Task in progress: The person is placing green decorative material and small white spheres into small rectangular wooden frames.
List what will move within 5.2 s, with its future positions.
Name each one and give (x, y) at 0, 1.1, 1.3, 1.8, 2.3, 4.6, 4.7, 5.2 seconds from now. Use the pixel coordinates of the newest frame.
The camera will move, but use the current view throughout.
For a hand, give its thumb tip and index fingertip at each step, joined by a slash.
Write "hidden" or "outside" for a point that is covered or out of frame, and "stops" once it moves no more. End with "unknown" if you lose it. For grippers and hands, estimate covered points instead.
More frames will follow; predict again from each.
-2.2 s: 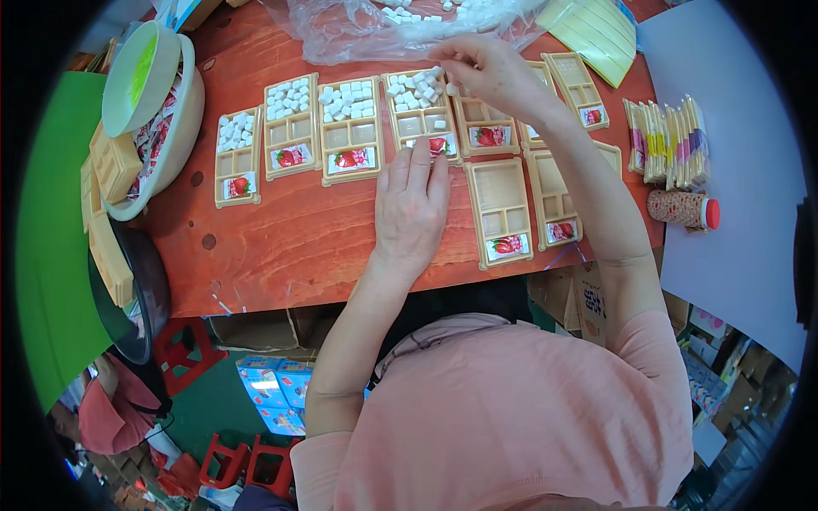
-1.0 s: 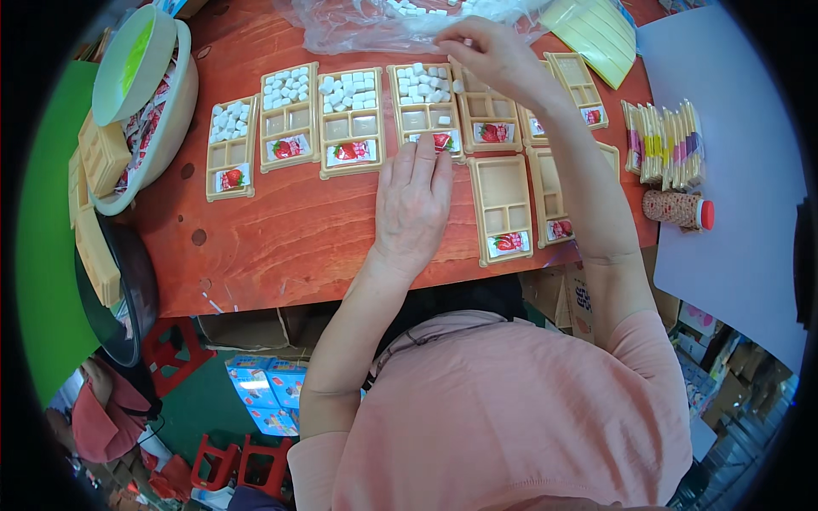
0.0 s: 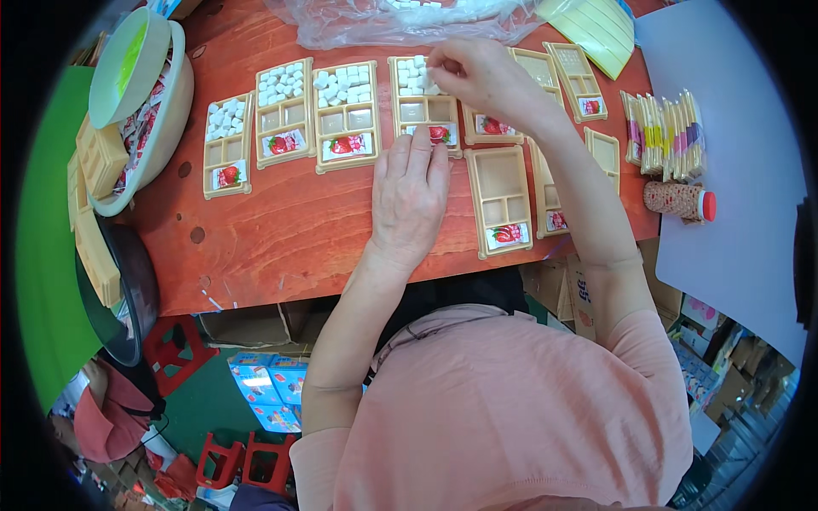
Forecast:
handful of white marshmallows: hidden hidden hidden (407, 3) (424, 6) (483, 64) stops
left hand: (438, 171)/(436, 144) (440, 166)/(435, 144) (446, 166)/(437, 143) (443, 166)/(435, 144) (442, 166)/(435, 146) (477, 114)/(474, 107) (494, 125)/(491, 119) (436, 25)/(434, 20)
right hand: (432, 76)/(434, 67) (474, 19)/(475, 15) outside (395, 15)/(389, 2) (420, 16)/(412, 7) outside outside (461, 1)/outside

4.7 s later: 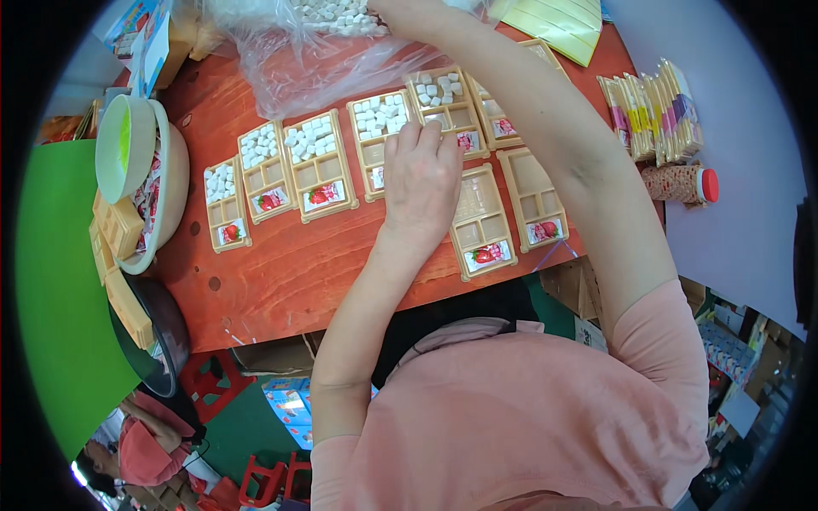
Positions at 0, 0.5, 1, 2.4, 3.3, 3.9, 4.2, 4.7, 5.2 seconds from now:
handful of white marshmallows: hidden hidden hidden hidden hidden hidden hidden (415, 7) (495, 72)
left hand: (463, 148)/(458, 143) (395, 56)/(393, 50) (417, 84)/(418, 72) (444, 155)/(432, 130) (417, 137)/(398, 118) (414, 133)/(394, 115) (419, 136)/(402, 119) (429, 140)/(420, 125) (482, 178)/(469, 154)
right hand: (395, 22)/(391, 16) (409, 27)/(406, 23) (450, 84)/(441, 65) (424, 80)/(425, 72) (384, 9)/(380, 3) (380, 5)/outside (351, 28)/outside (401, 2)/(404, 0) (491, 74)/(491, 55)

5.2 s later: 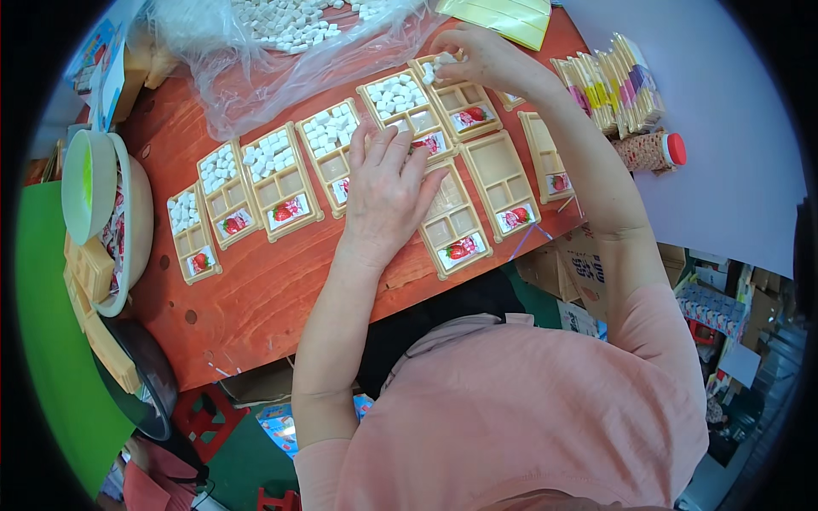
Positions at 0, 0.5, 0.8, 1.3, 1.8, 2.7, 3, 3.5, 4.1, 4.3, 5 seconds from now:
handful of white marshmallows: hidden hidden hidden hidden hidden (340, 8) (500, 34) (487, 47) stops
left hand: (440, 174)/(424, 151) (435, 175)/(419, 154) (433, 174)/(417, 154) (431, 172)/(415, 153) (431, 176)/(414, 156) (428, 169)/(412, 150) (424, 166)/(410, 148) (421, 164)/(405, 147) stops
right hand: (437, 69)/(436, 50) (449, 39)/(446, 35) (439, 41)/(439, 37) (451, 49)/(453, 43) (296, 50)/(303, 36) (345, 12)/(346, 8) (486, 41)/(483, 36) (496, 46)/(487, 38) (521, 66)/(525, 66) (517, 57)/(522, 55) (520, 65)/(522, 62)

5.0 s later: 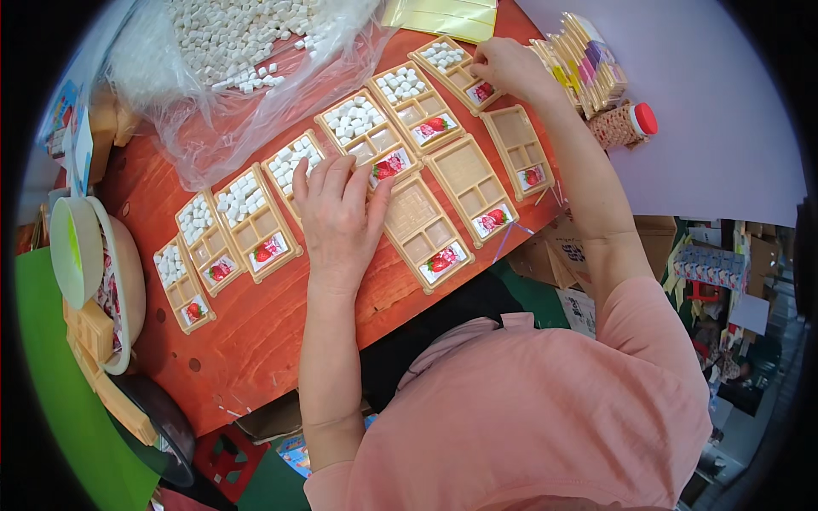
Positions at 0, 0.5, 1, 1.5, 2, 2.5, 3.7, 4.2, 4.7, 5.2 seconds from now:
left hand: (385, 182)/(367, 168) (385, 179)/(367, 165) (387, 184)/(367, 169) (388, 180)/(370, 167) (379, 180)/(360, 169) (379, 185)/(361, 170) (372, 178)/(356, 170) stops
right hand: (476, 64)/(479, 60) (447, 37)/(453, 32) (277, 65)/(279, 59) (412, 57)/(415, 54) (373, 45)/(373, 33) (233, 83)/(240, 51) (446, 58)/(439, 43) (445, 44)/(445, 41) (473, 67)/(478, 66) (469, 46)/(472, 41)

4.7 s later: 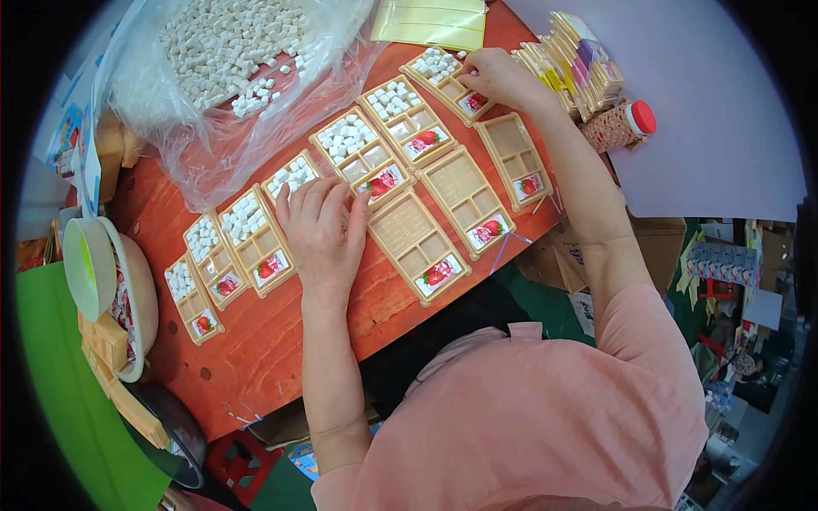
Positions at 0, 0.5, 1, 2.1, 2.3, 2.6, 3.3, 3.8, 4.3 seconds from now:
right hand: (464, 76)/(470, 74) (460, 54)/(463, 49) (393, 98)/(391, 87) (361, 108)/(359, 101) (376, 93)/(375, 87) (361, 110)/(361, 98) (393, 104)/(395, 98) (403, 72)/(401, 68) (424, 88)/(428, 58)

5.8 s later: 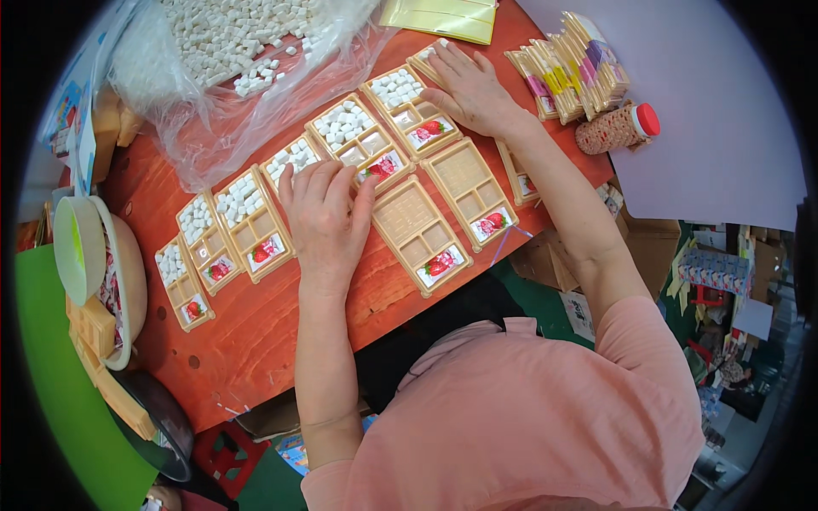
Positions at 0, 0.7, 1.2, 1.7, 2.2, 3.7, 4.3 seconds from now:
handful of white marshmallows: hidden (257, 83) (293, 110) (337, 146) (403, 203) (395, 199) (395, 199)
left hand: (368, 180)/(351, 170) (379, 186)/(361, 182) (331, 166)/(315, 167) (319, 165)/(305, 161) (415, 242)/(375, 214) (385, 262)/(377, 257) (396, 283)/(390, 281)
right hand: (424, 95)/(432, 56) (254, 69)/(258, 51) (250, 62)/(236, 44) (288, 70)/(293, 72) (405, 216)/(381, 196) (421, 165)/(410, 154) (437, 168)/(430, 154)

